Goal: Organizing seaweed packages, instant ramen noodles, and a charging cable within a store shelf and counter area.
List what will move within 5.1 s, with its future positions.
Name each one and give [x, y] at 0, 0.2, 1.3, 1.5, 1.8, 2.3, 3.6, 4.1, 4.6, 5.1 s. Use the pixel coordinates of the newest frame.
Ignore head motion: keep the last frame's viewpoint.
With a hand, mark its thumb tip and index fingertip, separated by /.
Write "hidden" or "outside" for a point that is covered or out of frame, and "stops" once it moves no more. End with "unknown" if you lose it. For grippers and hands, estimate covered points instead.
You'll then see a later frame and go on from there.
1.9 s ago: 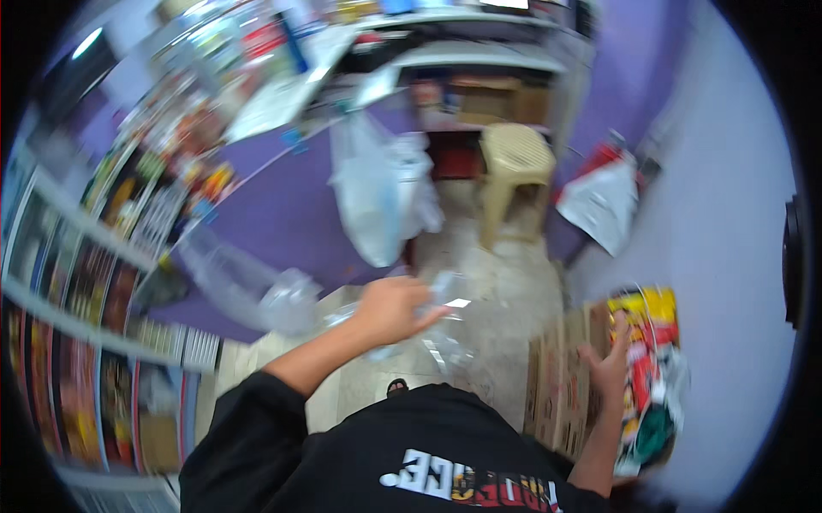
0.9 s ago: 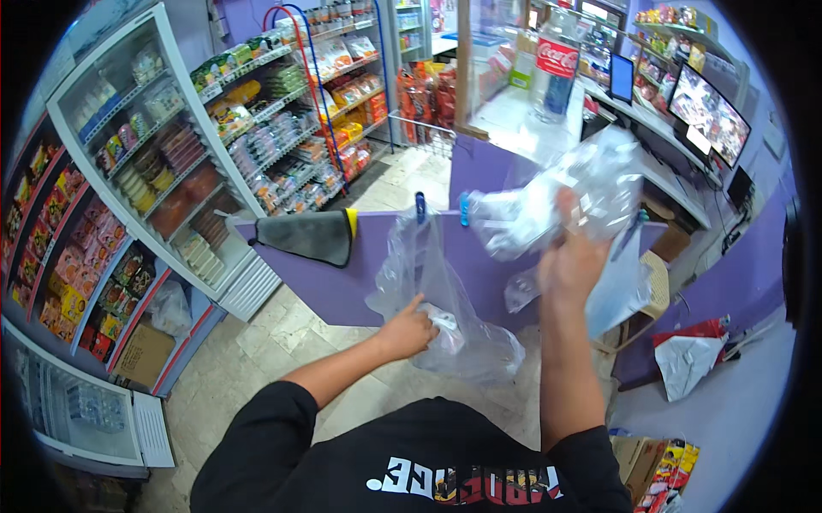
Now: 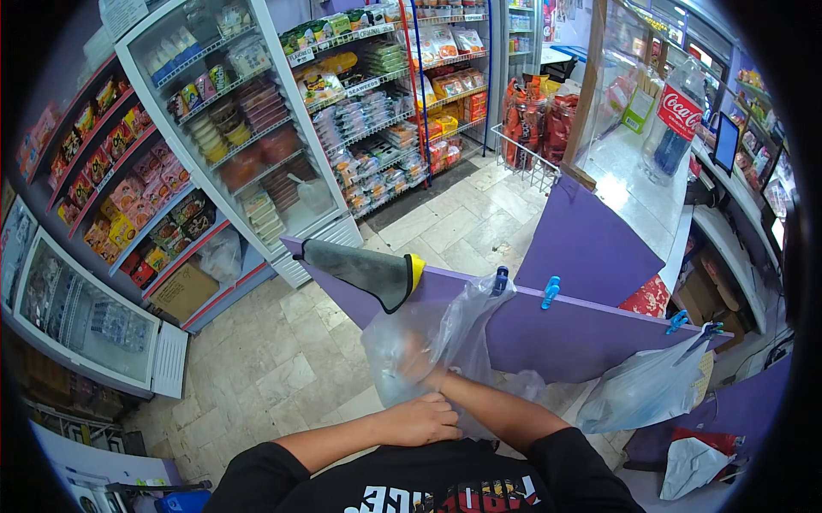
translucent plastic bag: [437, 344] [452, 350] [455, 355] [458, 349] [465, 348] [494, 363] hidden hidden hidden hidden
left hand: [443, 436]/[458, 432] [443, 443]/[458, 439] [456, 431]/[479, 425] [459, 398]/[486, 391] [467, 383]/[469, 378] [488, 452]/[508, 449] outside outside unknown
right hand: [393, 360]/[400, 337] [413, 366]/[421, 345] [480, 404]/[490, 384] [495, 437]/[516, 414] [520, 449]/[526, 436] [533, 483]/[547, 475] outside unknown

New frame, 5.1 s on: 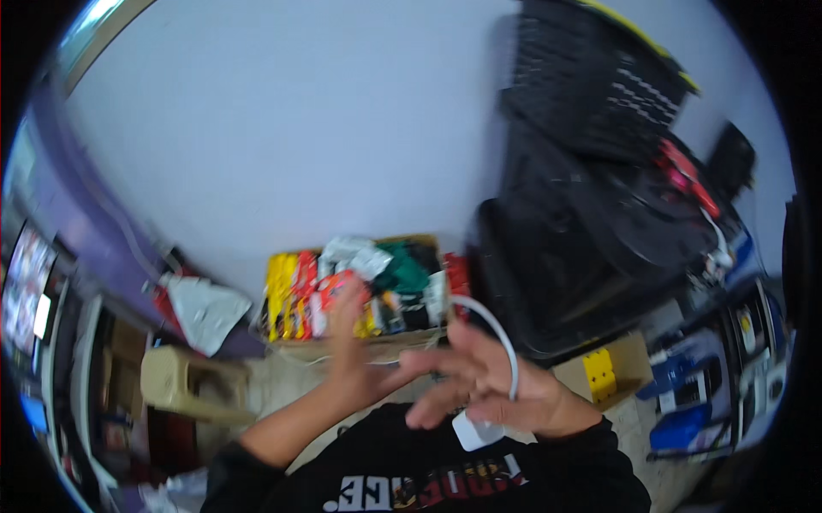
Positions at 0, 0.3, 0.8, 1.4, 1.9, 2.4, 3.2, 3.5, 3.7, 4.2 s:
white charger with cable: [503, 353] [505, 292] [445, 296] [428, 298] [430, 304] [395, 325] [360, 378] [338, 386] [307, 380] [180, 361]
left hand: [427, 354]/[381, 321] [416, 389]/[421, 379] [386, 385]/[385, 386] [383, 402]/[382, 401] [404, 410]/[401, 411] [376, 421]/[371, 421] [356, 398]/[348, 389] [317, 366]/[335, 359] [289, 370]/[305, 370] [170, 358]/[175, 359]
right hand: [478, 422]/[437, 325] [523, 299]/[534, 212] [467, 297]/[423, 234] [430, 298]/[412, 234] [430, 327]/[409, 268] [400, 346]/[372, 303] [383, 394]/[341, 373] [338, 389]/[334, 402] [293, 352]/[311, 378] [182, 349]/[185, 361]

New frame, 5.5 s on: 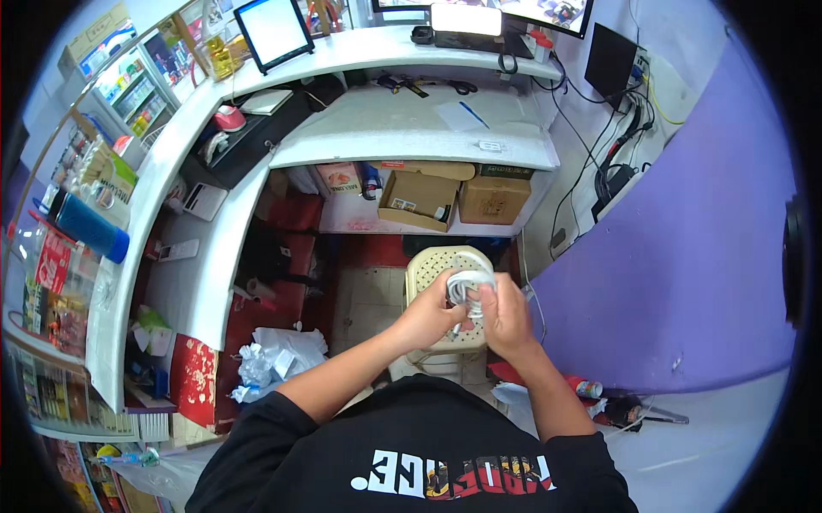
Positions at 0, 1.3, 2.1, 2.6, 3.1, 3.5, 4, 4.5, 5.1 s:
white charger with cable: [469, 292] [460, 207] [464, 196] [453, 194] [456, 195] [466, 205] [469, 215] [435, 201] [422, 236]
left hand: [467, 305]/[467, 276] [449, 212]/[455, 210] [451, 190]/[456, 186] [436, 188]/[433, 152] [450, 199]/[453, 195] [456, 227]/[464, 221] [452, 226]/[463, 221] [420, 156]/[436, 171] [411, 214]/[414, 218]
right hand: [482, 287]/[485, 284] [474, 197]/[468, 203] [481, 194]/[475, 198] [471, 192]/[462, 197] [474, 196]/[475, 193] [484, 192]/[475, 196] [483, 198]/[473, 206] [454, 188]/[442, 193] [424, 240]/[429, 248]

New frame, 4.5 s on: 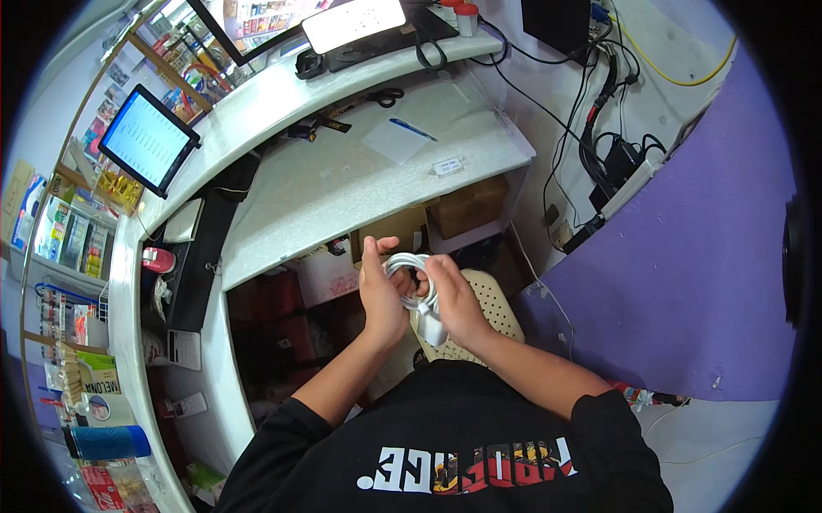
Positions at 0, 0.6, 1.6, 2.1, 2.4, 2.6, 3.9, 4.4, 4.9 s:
left hand: [372, 239]/[400, 243] [389, 262]/[394, 264] [384, 330]/[388, 330] [478, 346]/[480, 340] [561, 438]/[561, 429] [584, 493]/[584, 485] outside outside outside
right hand: [430, 262]/[417, 269] [414, 288]/[423, 290] [447, 300]/[448, 294] [565, 447]/[572, 442] outside outside outside outside outside

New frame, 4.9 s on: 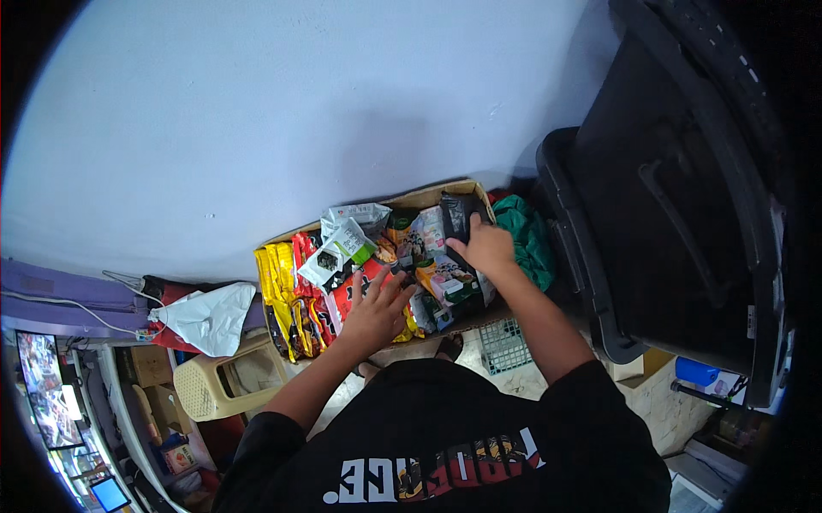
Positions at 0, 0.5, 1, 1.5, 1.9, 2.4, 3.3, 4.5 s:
black plastic parcel: [462, 224] [500, 181] [415, 271] hidden hidden hidden hidden hidden
pink ramen packet: [430, 228] [430, 228] [430, 228] [430, 228] [430, 228] [448, 225] stops
left hand: [402, 315]/[411, 287] [410, 315]/[412, 290] [426, 289]/[432, 262] [344, 303]/[354, 247] [308, 288]/[303, 257] [362, 329]/[368, 292] [357, 323]/[362, 296] [323, 253]/[301, 241]
right hand: [462, 235]/[474, 227] [542, 180]/[556, 198] [429, 351]/[485, 278] unknown

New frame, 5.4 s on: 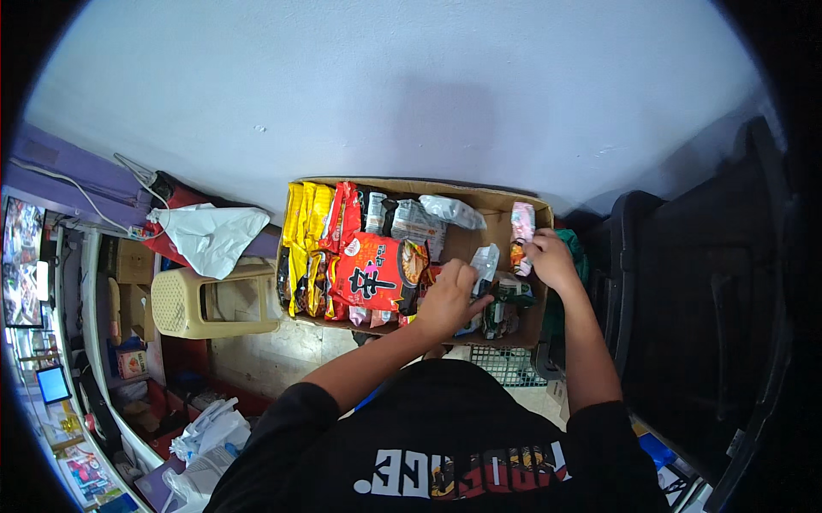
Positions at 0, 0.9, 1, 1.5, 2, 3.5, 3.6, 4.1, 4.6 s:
white and green seaweed packet: [483, 267] [447, 238] [443, 235] [443, 235] [443, 235] [443, 235] [443, 235] [443, 235] hidden
pink ramen packet: [521, 237] [419, 292] [368, 303] [260, 346] [240, 322] [242, 334] [242, 335] [243, 338] hidden
red Shin ramen packet: [380, 272] [380, 272] [370, 247] [389, 263] [403, 231] [310, 271] stops
red and yellow ramen packet: [434, 312] [434, 312] [434, 312] [434, 312] [434, 312] [471, 293] [472, 292] [477, 296] [423, 260]
left hand: [487, 300]/[471, 275] [395, 305]/[405, 283] [343, 317]/[356, 299] [238, 365]/[253, 350] [214, 335]/[234, 320] [215, 342]/[237, 329] stops
right hand: [527, 244]/[529, 248] [471, 304]/[463, 293] [432, 280]/[426, 273] [413, 249]/[424, 234] [450, 246]/[455, 229] [471, 278]/[503, 259] [474, 279]/[491, 268] [498, 277]/[504, 262] [472, 238]/[463, 228]

